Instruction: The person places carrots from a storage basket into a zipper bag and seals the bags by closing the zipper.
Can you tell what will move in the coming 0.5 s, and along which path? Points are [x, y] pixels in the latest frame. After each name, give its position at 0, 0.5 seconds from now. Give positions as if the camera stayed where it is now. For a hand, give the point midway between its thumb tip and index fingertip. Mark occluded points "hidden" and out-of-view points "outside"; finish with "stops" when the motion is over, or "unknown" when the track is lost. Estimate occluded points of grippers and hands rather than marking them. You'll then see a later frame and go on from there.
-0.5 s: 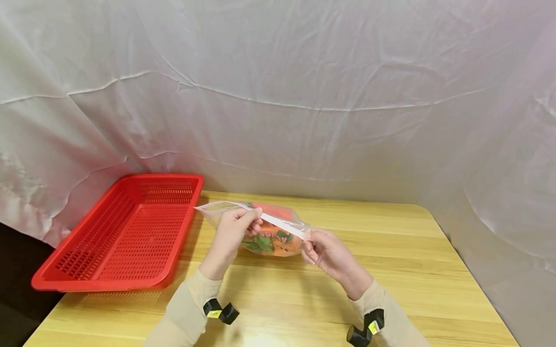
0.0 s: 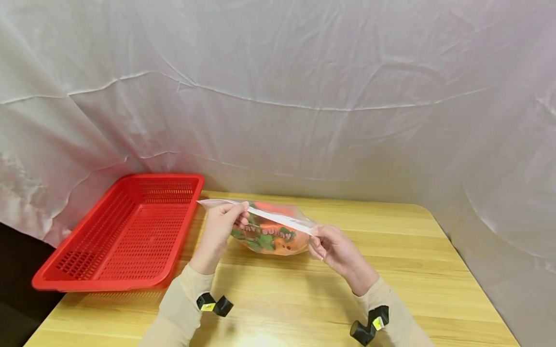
left hand: [249, 209] [238, 204]

